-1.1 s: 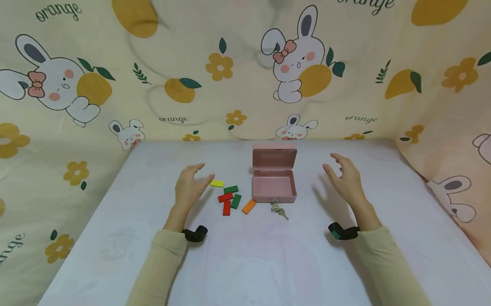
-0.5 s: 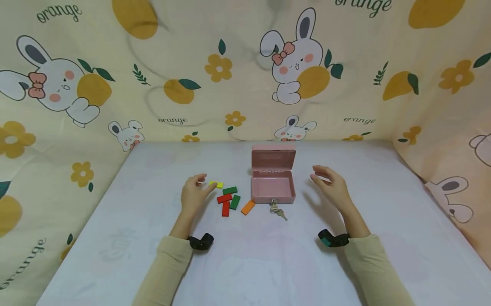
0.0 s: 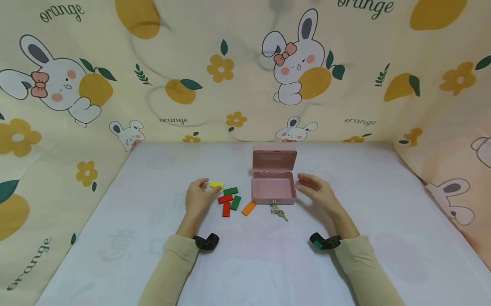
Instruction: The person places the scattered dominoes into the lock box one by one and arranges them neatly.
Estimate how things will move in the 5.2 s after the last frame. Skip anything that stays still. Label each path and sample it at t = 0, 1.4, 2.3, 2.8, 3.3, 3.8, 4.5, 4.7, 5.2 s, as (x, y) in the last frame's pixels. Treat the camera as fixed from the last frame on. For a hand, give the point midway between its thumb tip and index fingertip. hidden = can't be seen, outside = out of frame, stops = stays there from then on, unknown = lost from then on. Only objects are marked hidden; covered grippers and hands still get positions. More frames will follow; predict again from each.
yellow domino: (217, 184) (216, 185) (215, 184) (213, 184) (212, 184) (213, 184) (222, 182) (225, 182) (233, 181)
left hand: (219, 184) (220, 185) (218, 186) (217, 185) (216, 185) (217, 185) (225, 184) (228, 184) (237, 184)

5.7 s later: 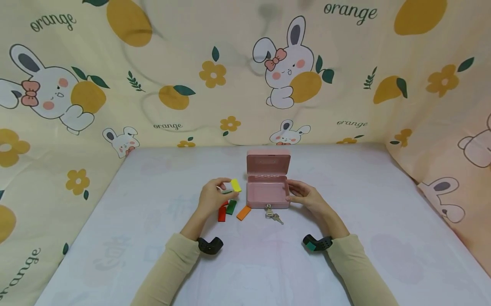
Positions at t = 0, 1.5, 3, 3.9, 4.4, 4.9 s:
yellow domino: (236, 185) (265, 187) (278, 191) stops
left hand: (239, 187) (268, 189) (281, 192) stops

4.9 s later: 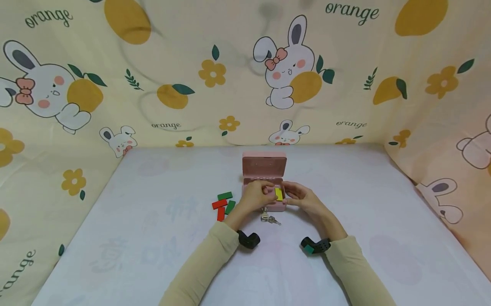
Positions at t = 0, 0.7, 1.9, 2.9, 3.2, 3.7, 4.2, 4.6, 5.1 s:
left hand: (280, 192) (273, 194) (257, 210) (245, 218) (245, 217) (245, 218) (244, 221) stops

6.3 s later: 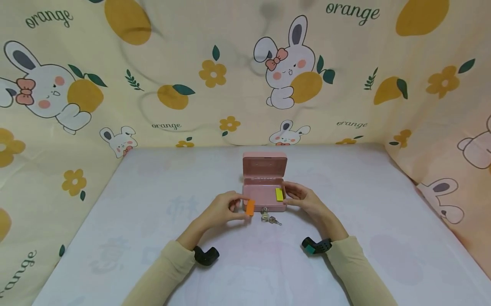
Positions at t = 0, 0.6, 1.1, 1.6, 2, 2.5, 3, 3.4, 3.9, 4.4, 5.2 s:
orange domino: (250, 208) (255, 200) (260, 197) (265, 195) (269, 194) (272, 194) stops
left hand: (254, 209) (259, 201) (264, 198) (269, 196) (272, 196) (276, 196) stops

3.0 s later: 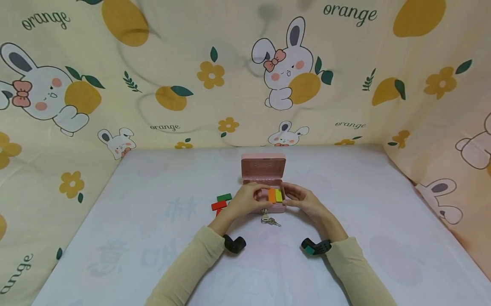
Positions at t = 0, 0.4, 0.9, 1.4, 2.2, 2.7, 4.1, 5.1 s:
left hand: (277, 197) (275, 196) (276, 194) (277, 195) (276, 195) (276, 195) (271, 193) (254, 201)

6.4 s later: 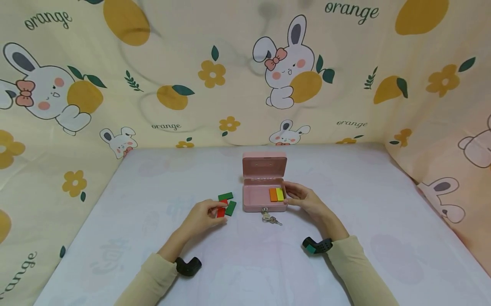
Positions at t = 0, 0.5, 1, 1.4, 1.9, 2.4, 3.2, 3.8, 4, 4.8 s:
red domino: (221, 213) (221, 215) (221, 216) (220, 216) (220, 218) (220, 218) (221, 214) (224, 209) (225, 208) (233, 200)
left hand: (232, 214) (228, 216) (227, 217) (226, 218) (224, 219) (224, 219) (225, 215) (227, 211) (229, 210) (237, 201)

